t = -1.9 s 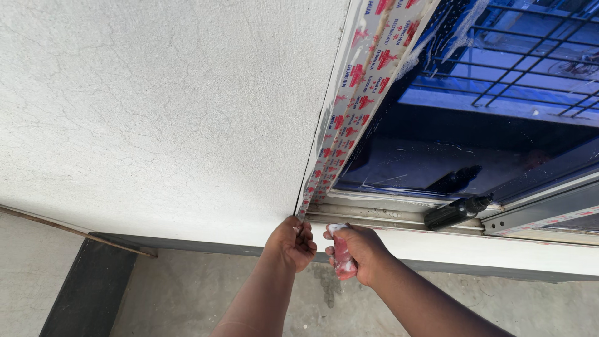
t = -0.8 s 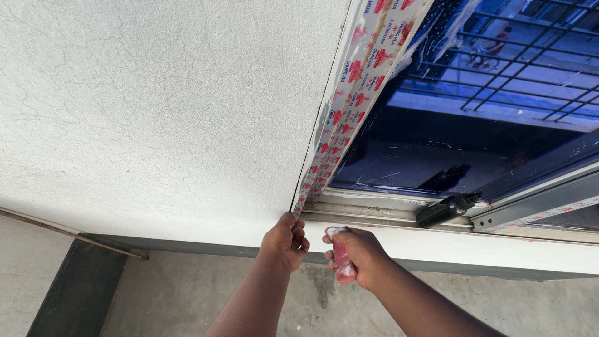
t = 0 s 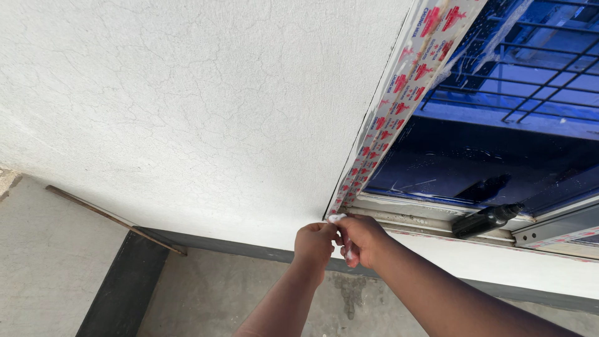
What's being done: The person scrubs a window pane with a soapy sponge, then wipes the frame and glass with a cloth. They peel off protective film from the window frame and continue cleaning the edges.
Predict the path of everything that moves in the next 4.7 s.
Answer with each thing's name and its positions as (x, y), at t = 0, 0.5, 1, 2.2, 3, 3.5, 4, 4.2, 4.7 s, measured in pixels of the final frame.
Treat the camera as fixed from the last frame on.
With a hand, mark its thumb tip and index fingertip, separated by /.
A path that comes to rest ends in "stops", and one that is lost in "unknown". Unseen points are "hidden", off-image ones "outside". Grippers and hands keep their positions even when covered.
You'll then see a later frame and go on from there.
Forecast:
red soapy sponge: (346, 243) (355, 257) (362, 297) (370, 248) (377, 254) (376, 247) (383, 252) (380, 252) (348, 251)
left hand: (335, 226)/(338, 235) (334, 218)/(339, 228) (330, 228)/(334, 229) (334, 212)/(334, 217) (333, 217)/(336, 220) (334, 209)/(338, 212) (334, 208)/(334, 214) (328, 213)/(327, 220) (323, 224)/(325, 229)
right hand: (333, 219)/(338, 230) (342, 241)/(340, 240) (350, 276)/(346, 277) (353, 229)/(352, 223) (354, 231)/(354, 226) (359, 221)/(358, 222) (366, 226)/(362, 227) (361, 225)/(359, 226) (336, 214)/(342, 223)

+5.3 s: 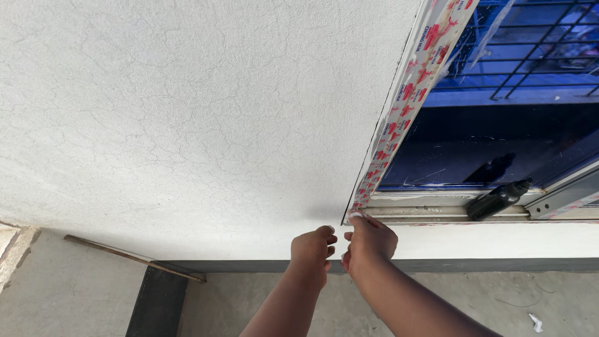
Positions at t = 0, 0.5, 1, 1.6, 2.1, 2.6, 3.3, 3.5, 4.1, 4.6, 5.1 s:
red soapy sponge: (349, 252) (349, 251) (351, 246) (353, 252) (346, 243) (346, 244) (353, 230) (353, 225) (352, 237) (352, 235) (354, 243)
right hand: (350, 214)/(354, 217) (353, 217)/(354, 221) (358, 217)/(359, 222) (354, 218)/(349, 226) (353, 212)/(353, 215) (353, 215)/(353, 218) (362, 214)/(362, 216) (361, 214)/(358, 214) (358, 220)/(358, 220) stops

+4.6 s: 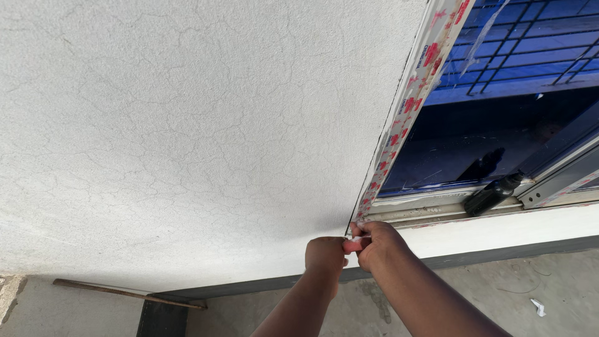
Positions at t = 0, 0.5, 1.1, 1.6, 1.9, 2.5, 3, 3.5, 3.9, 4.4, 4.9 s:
red soapy sponge: (356, 243) (359, 251) (391, 253) (407, 246) (405, 241) (398, 239) (408, 239) (410, 241) (411, 241) (410, 244) (410, 247)
left hand: (343, 244)/(349, 248) (346, 238)/(348, 243) (350, 211)/(341, 216) (349, 207)/(347, 215) (351, 207)/(349, 211) (354, 207)/(348, 209) (350, 206)/(352, 207) (349, 206)/(351, 207) (345, 205)/(351, 211) (349, 214)/(356, 217) (347, 208)/(351, 209)
right hand: (361, 225)/(361, 225) (358, 225)/(357, 227) (371, 225)/(368, 224) (381, 220)/(377, 220) (379, 217)/(375, 216) (372, 208)/(369, 211) (384, 210)/(380, 212) (385, 211)/(381, 214) stops

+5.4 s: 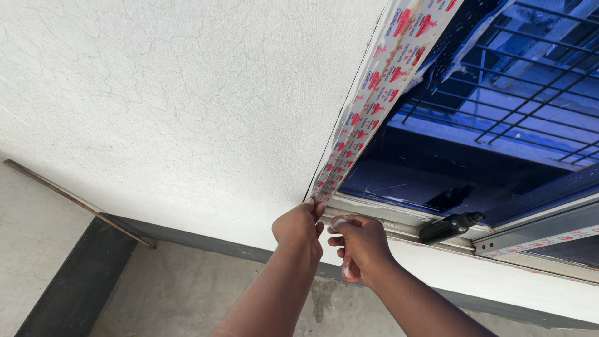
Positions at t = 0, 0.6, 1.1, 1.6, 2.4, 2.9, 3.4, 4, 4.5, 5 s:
red soapy sponge: (349, 261) (359, 268) (362, 275) (360, 282) (362, 281) (365, 281) (368, 273) (381, 272) (383, 261) (326, 257)
scrap of printed protective film: (313, 206) (314, 207) (312, 209) (307, 237) (319, 233) (285, 237) (305, 234) (332, 225) (305, 210) (308, 226)
left hand: (312, 203)/(313, 201) (310, 202)/(315, 203) (311, 203)/(314, 207) (308, 241)/(309, 242) (320, 240)/(324, 238) (283, 241)/(289, 240) (305, 231)/(310, 234) (328, 228)/(324, 231) (301, 210)/(302, 207) (306, 226)/(304, 225)
right hand: (336, 223)/(332, 225) (345, 229)/(342, 230) (347, 235)/(343, 235) (344, 241)/(340, 241) (330, 236)/(326, 234) (341, 239)/(324, 235) (351, 219)/(334, 223) (350, 228)/(345, 227) (348, 218)/(342, 218) (319, 215)/(313, 221)

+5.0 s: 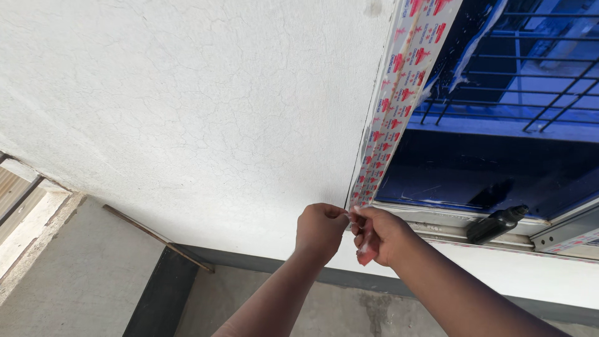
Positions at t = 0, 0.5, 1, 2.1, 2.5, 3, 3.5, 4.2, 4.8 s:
red soapy sponge: (368, 245) (352, 245) (347, 244) (384, 246) (385, 241) (378, 250) (376, 245) (379, 251) (394, 262)
left hand: (345, 218)/(344, 217) (338, 218)/(339, 219) (339, 214)/(341, 217) (355, 207)/(356, 208) (348, 209)/(348, 209) (347, 209)/(350, 209) (354, 206)/(352, 206) stops
right hand: (357, 208)/(352, 214) (355, 209)/(349, 214) (350, 211)/(354, 210) (383, 212)/(381, 210) (379, 206)/(378, 202) (372, 216)/(366, 213) (369, 211)/(367, 208) (371, 213)/(369, 210) (385, 223)/(382, 222)

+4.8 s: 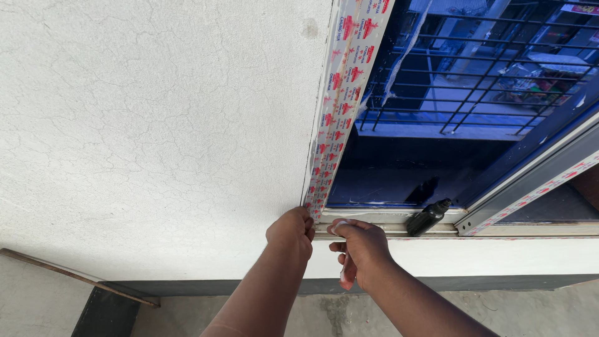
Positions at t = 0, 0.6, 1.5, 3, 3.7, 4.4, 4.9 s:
red soapy sponge: (347, 267) (332, 253) (311, 204) (306, 215) stops
left hand: (306, 212)/(305, 215) (300, 212)/(300, 215) (290, 234)/(293, 234) (292, 224)/(291, 220) stops
right hand: (336, 229)/(333, 228) (315, 215)/(312, 221) (304, 205)/(316, 209) (299, 213)/(312, 215) (300, 216)/(312, 214) (305, 206)/(315, 209) (302, 210)/(317, 215)

